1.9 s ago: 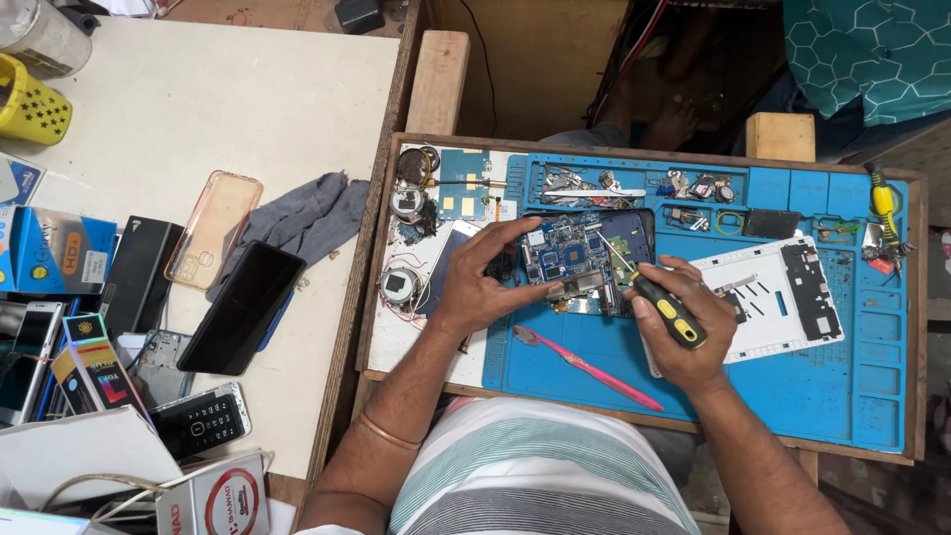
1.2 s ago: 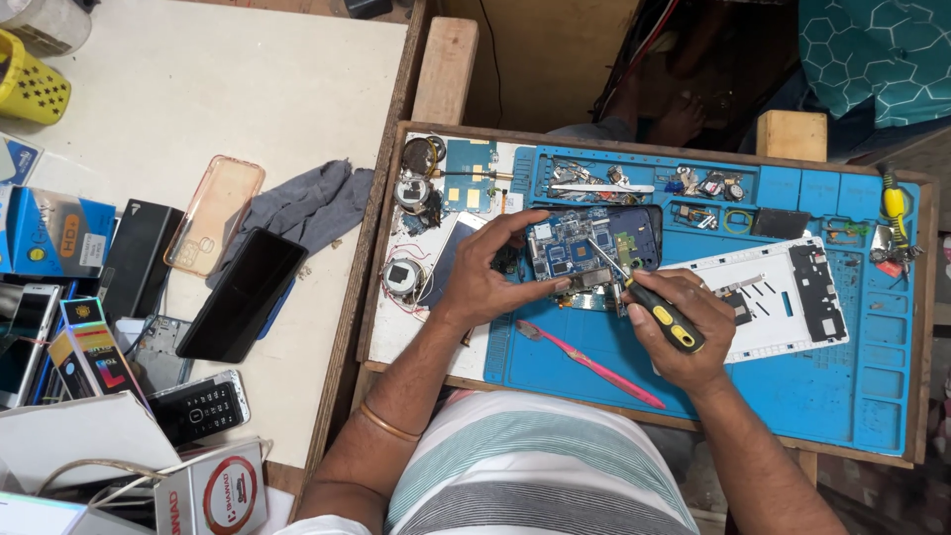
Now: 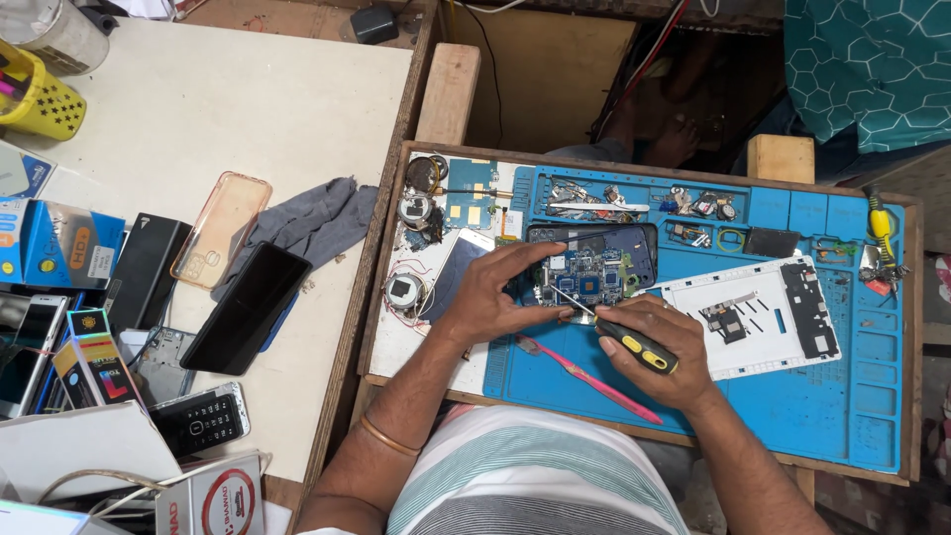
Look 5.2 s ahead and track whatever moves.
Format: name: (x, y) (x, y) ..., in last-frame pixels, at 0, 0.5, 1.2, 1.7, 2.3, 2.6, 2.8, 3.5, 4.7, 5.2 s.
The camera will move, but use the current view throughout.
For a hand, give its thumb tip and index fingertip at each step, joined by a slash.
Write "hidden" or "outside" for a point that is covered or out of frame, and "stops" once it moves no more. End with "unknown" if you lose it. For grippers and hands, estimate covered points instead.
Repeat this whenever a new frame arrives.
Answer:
blue circuit board: (582, 279) (577, 274) (561, 254) (563, 259) (565, 256) (564, 257) (567, 256) (563, 262) (584, 297) (577, 301)
black and yellow screwdriver: (611, 327) (608, 334) (656, 295) (636, 297) (635, 296) (634, 296) (635, 297) (645, 300) (669, 281) (664, 280)
left hand: (566, 321)/(563, 246) (557, 312)/(554, 238) (554, 292)/(526, 225) (554, 297)/(529, 227) (556, 293)/(531, 217) (555, 295)/(532, 220) (556, 296)/(533, 222) (557, 306)/(524, 235) (553, 351)/(556, 258) (558, 358)/(571, 260)
right hand: (603, 344)/(602, 312) (603, 347)/(598, 316) (649, 310)/(654, 279) (621, 314)/(627, 279) (623, 315)/(629, 282) (624, 315)/(629, 282) (624, 315)/(629, 282) (624, 310)/(630, 282) (652, 294)/(658, 269) (650, 293)/(656, 268)

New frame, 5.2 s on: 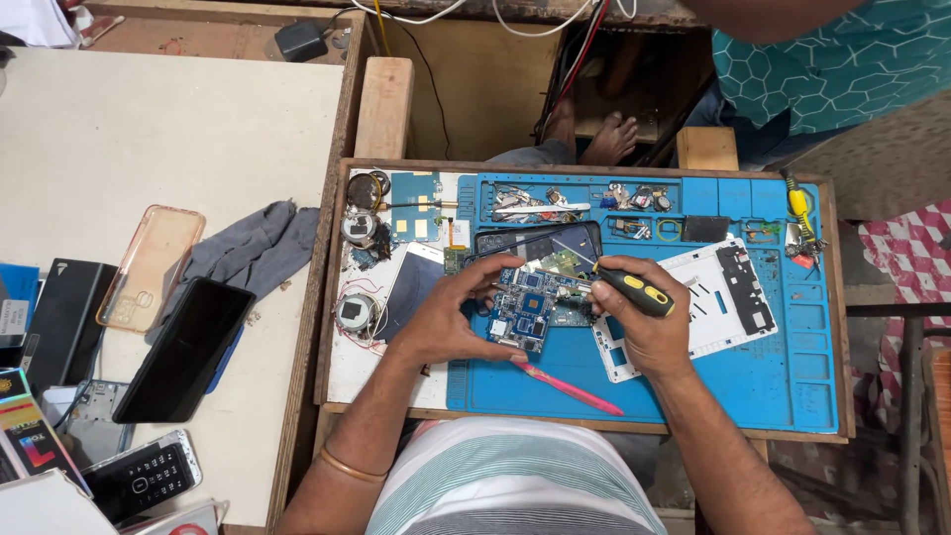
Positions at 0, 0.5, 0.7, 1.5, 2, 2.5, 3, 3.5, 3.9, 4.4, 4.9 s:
blue circuit board: (530, 305) (505, 268) (510, 273) (518, 293) (512, 271) (511, 274) (507, 275) (511, 277) (503, 266) (501, 267) (524, 294)
black and yellow screwdriver: (611, 275) (630, 291) (600, 316) (564, 322) (575, 317) (574, 321) (585, 315) (575, 321) (589, 316) (592, 312) (583, 311)
left hand: (517, 363)/(520, 264) (515, 323)/(482, 236) (519, 328)/(490, 240) (524, 343)/(508, 252) (522, 328)/(495, 239) (519, 325)/(495, 244) (521, 325)/(493, 246) (521, 331)/(494, 247) (517, 323)/(480, 236) (517, 321)/(477, 232) (526, 353)/(511, 256)
right hand: (598, 289)/(602, 264) (628, 303)/(626, 274) (596, 331)/(597, 299) (556, 337)/(559, 306) (568, 334)/(570, 302) (571, 335)/(566, 308) (584, 321)/(580, 303) (577, 331)/(571, 311) (589, 325)/(588, 303) (588, 325)/(588, 299) (570, 328)/(582, 296)

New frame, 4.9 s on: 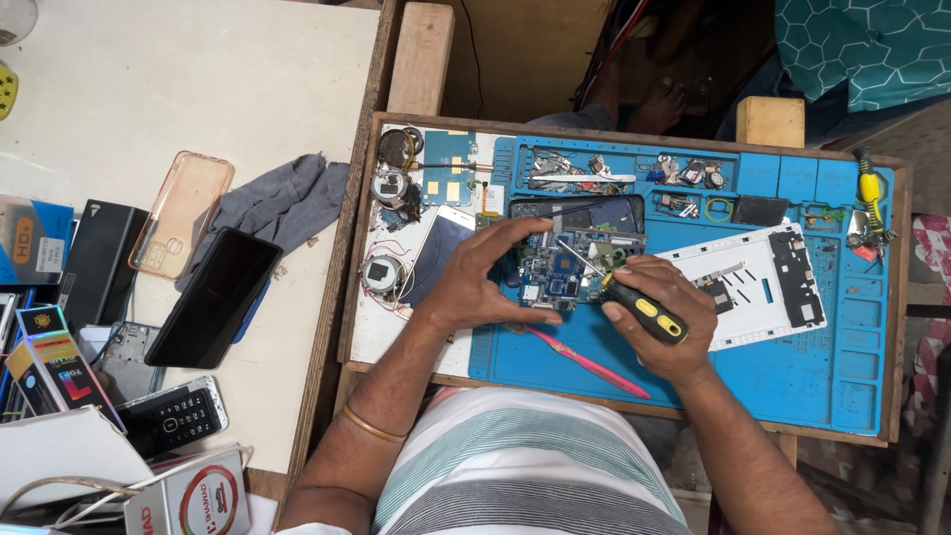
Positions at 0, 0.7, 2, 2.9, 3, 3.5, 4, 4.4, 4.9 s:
blue circuit board: (559, 267) (559, 266) (538, 240) (566, 239) stops
black and yellow screwdriver: (620, 290) (611, 292) (687, 260) (649, 251) stops
left hand: (556, 328)/(549, 226) (555, 324)/(548, 222) (540, 305)/(522, 194) (525, 261)/(531, 201) (522, 257)/(530, 199) (519, 251)/(530, 197) (513, 243)/(530, 201) (508, 236)/(524, 213) (508, 238)/(517, 216)
right hand: (604, 306)/(620, 274) (597, 311)/(609, 282) (664, 275)/(684, 253) (620, 284)/(642, 243) stops

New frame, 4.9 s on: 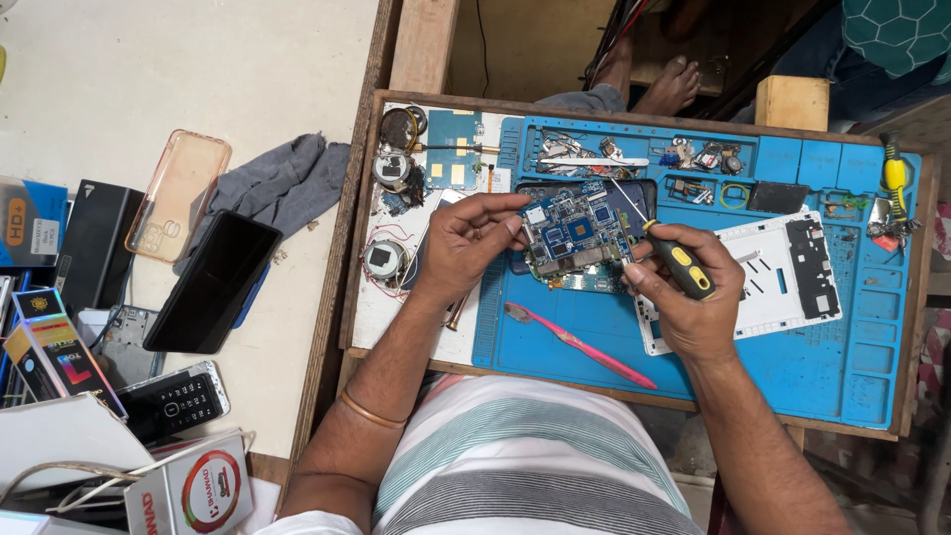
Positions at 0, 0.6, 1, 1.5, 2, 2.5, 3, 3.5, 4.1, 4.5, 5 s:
black and yellow screwdriver: (660, 239) (660, 241) (658, 240) (657, 240) (653, 242) stops
left hand: (515, 224)/(524, 201) (515, 224)/(523, 201) (514, 224)/(524, 201) (514, 225)/(522, 200) (514, 223)/(507, 167) (512, 220)/(509, 171) (543, 281)/(537, 195) (546, 255)/(530, 202) (547, 264)/(524, 199) stops
right hand: (635, 271)/(656, 232) (633, 272)/(653, 234) (632, 272)/(653, 233) (632, 273)/(652, 234) (630, 273)/(646, 237) (630, 272)/(646, 236) (632, 273)/(646, 236) (622, 275)/(636, 246) (629, 270)/(644, 236) stops

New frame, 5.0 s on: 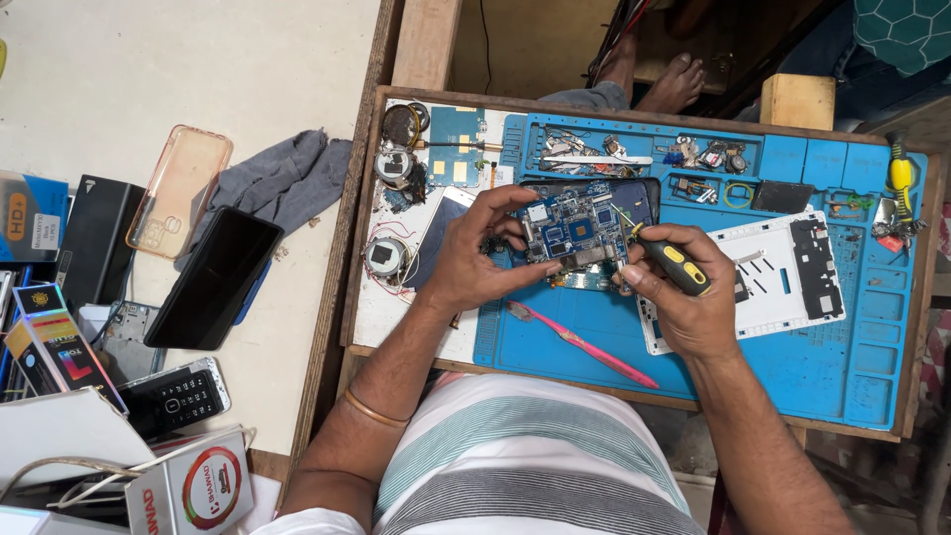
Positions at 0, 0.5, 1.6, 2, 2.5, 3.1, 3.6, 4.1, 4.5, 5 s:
black and yellow screwdriver: (649, 242) (648, 243) (642, 246) (642, 246) (643, 245) (645, 244) (653, 242) (616, 290) (611, 288) (635, 283)
left hand: (551, 270)/(533, 196) (553, 272)/(538, 193) (552, 271)/(541, 187) (555, 270)/(538, 181) (554, 270)/(536, 181) (553, 269)/(536, 184) (554, 272)/(536, 189) (558, 285)/(550, 201) (559, 289)/(556, 206) (552, 276)/(539, 193)

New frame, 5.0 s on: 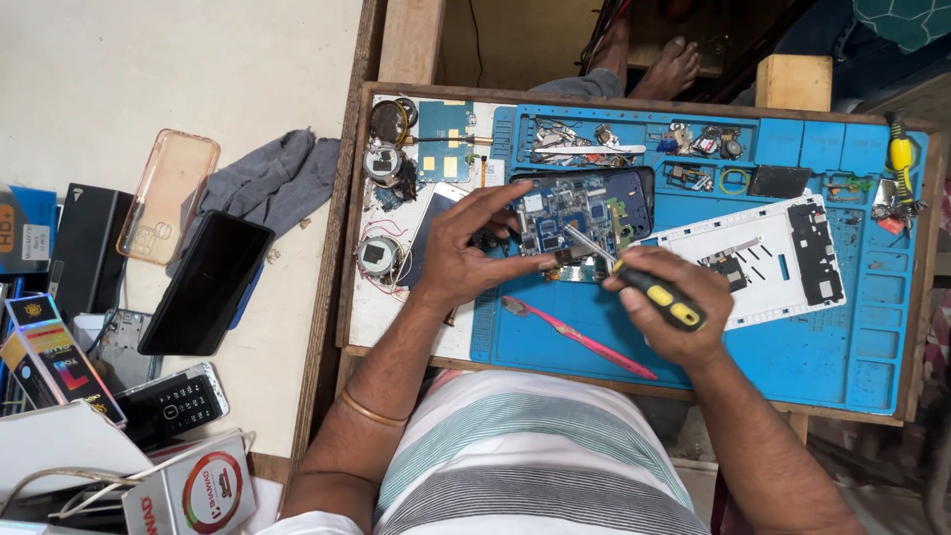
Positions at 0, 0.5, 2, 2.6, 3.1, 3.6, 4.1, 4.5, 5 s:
black and yellow screwdriver: (630, 275) (670, 235) (643, 243) (638, 241) (631, 240) stops
right hand: (625, 289)/(629, 258) (663, 250)/(671, 219) (631, 262)/(640, 232) (621, 265)/(631, 231) (612, 266)/(621, 229) (611, 272)/(616, 235) stops

